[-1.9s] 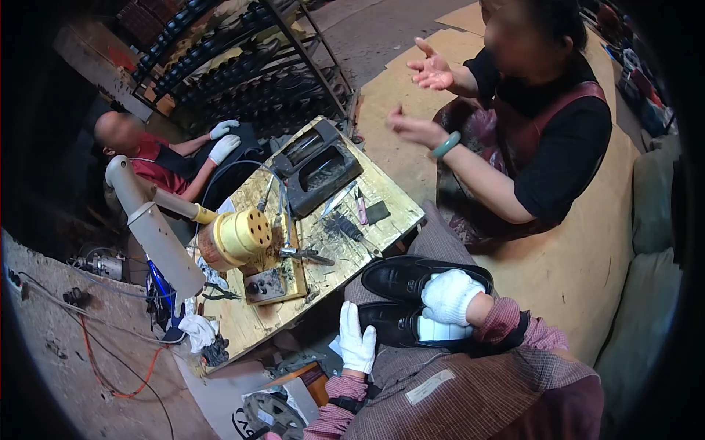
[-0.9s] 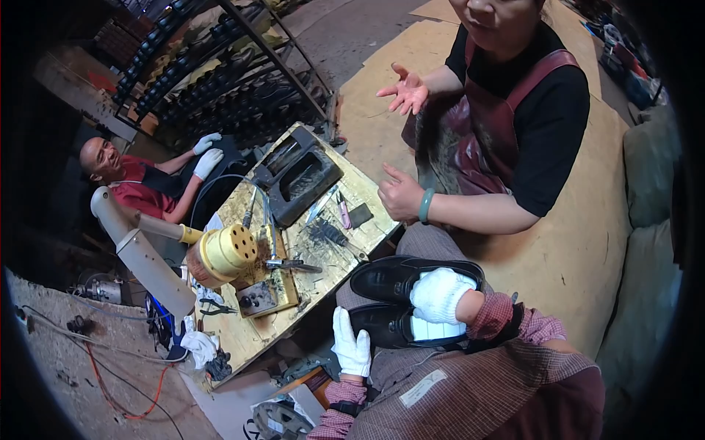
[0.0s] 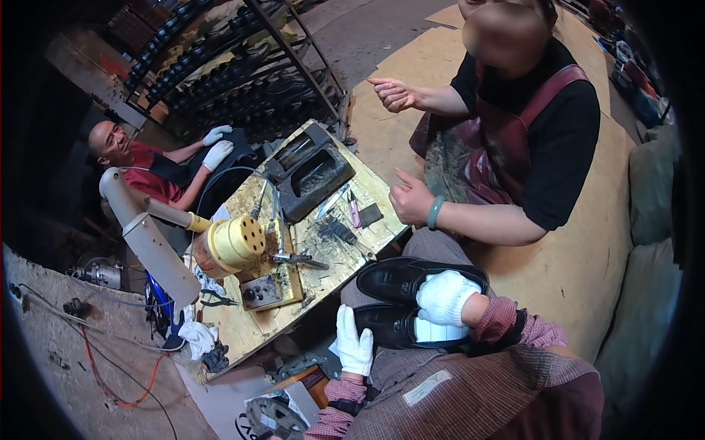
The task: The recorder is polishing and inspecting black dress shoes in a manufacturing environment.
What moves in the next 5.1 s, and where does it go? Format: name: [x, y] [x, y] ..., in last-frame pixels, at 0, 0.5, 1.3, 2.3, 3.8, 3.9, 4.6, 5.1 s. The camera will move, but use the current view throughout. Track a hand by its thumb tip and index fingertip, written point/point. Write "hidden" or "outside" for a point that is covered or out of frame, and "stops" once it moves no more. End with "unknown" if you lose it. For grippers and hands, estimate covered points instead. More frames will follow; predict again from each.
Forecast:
right hand: [424, 311]/[431, 304] [425, 309]/[432, 302] [426, 311]/[433, 305] [425, 311]/[432, 304] [426, 311]/[440, 293] [427, 311]/[440, 293] [425, 310]/[439, 291] [425, 311]/[434, 300]

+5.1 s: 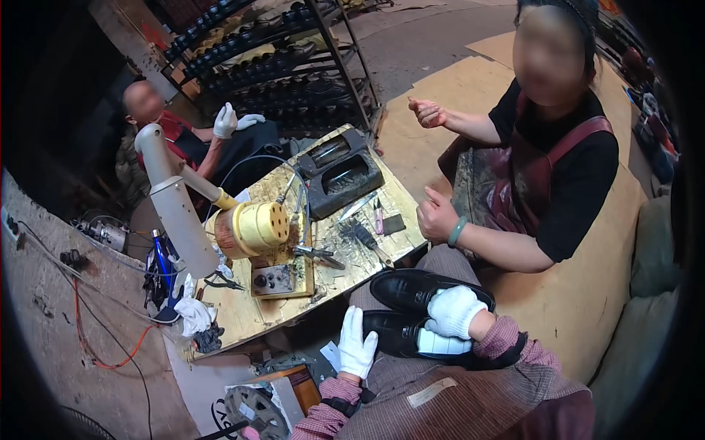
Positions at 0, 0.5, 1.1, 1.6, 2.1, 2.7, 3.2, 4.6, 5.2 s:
pair of black dress shoes: [421, 312] [423, 310] [420, 310] [421, 313] [421, 314] [422, 310] [422, 310] [417, 313] [408, 290]

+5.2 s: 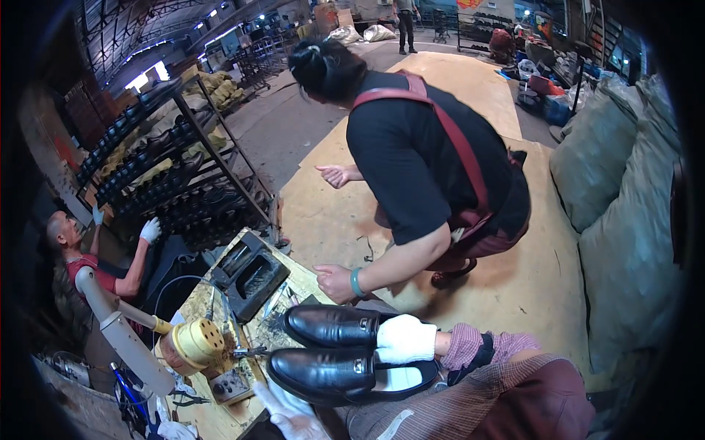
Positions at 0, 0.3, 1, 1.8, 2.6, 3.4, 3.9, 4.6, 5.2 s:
pair of black dress shoes: [347, 352] [316, 351] [354, 341] [325, 233] [293, 184] [472, 152] [463, 297] stops
black metal shoe rack: [182, 176] [182, 176] [182, 176] [182, 176] [182, 176] [182, 176] [393, 153] [384, 175] [324, 302]
left hand: [271, 417]/[261, 382] [282, 393]/[303, 360] [316, 363]/[338, 344] [324, 390]/[343, 373] [323, 389]/[347, 377] [316, 386]/[334, 374] [316, 378]/[332, 371] [316, 385]/[333, 374] [306, 387]/[321, 367]
right hand: [374, 361]/[378, 349] [337, 369]/[335, 349] [369, 357]/[365, 341] [346, 239]/[340, 223] [300, 186]/[308, 182] [485, 143]/[489, 139] [476, 194]/[477, 187] [491, 224]/[497, 217] [588, 138]/[594, 108]

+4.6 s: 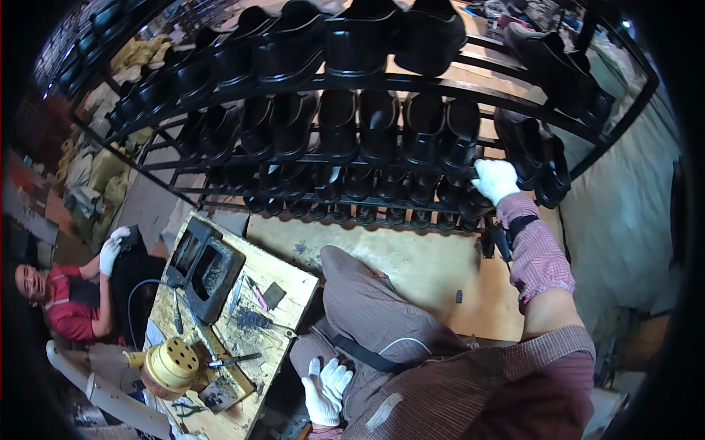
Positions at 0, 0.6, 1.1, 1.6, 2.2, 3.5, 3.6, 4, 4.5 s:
black metal shoe rack: [342, 132] [281, 340] stops
single black dress shoe: [587, 97] [587, 97] [520, 302] [317, 397] [299, 421] [279, 430] [279, 430] [289, 432] [279, 434]
black shoe brush: [258, 321] [258, 321] [258, 321] [258, 321] [258, 321] [289, 389] [299, 404] [304, 414] [315, 412]
left hand: [300, 379]/[315, 361] [290, 392]/[301, 362] [353, 428]/[322, 398] [350, 411]/[323, 403] [364, 420]/[325, 405] [316, 424]/[287, 421] [318, 424]/[289, 420] [334, 425]/[305, 415] [328, 424]/[299, 414]
right hand: [473, 180]/[479, 172] [597, 103]/[606, 72] [510, 315]/[514, 276] [298, 360]/[280, 328] [314, 426]/[288, 391] [291, 386]/[266, 358] [307, 399]/[275, 377] [336, 417]/[291, 401] [339, 413]/[293, 397]

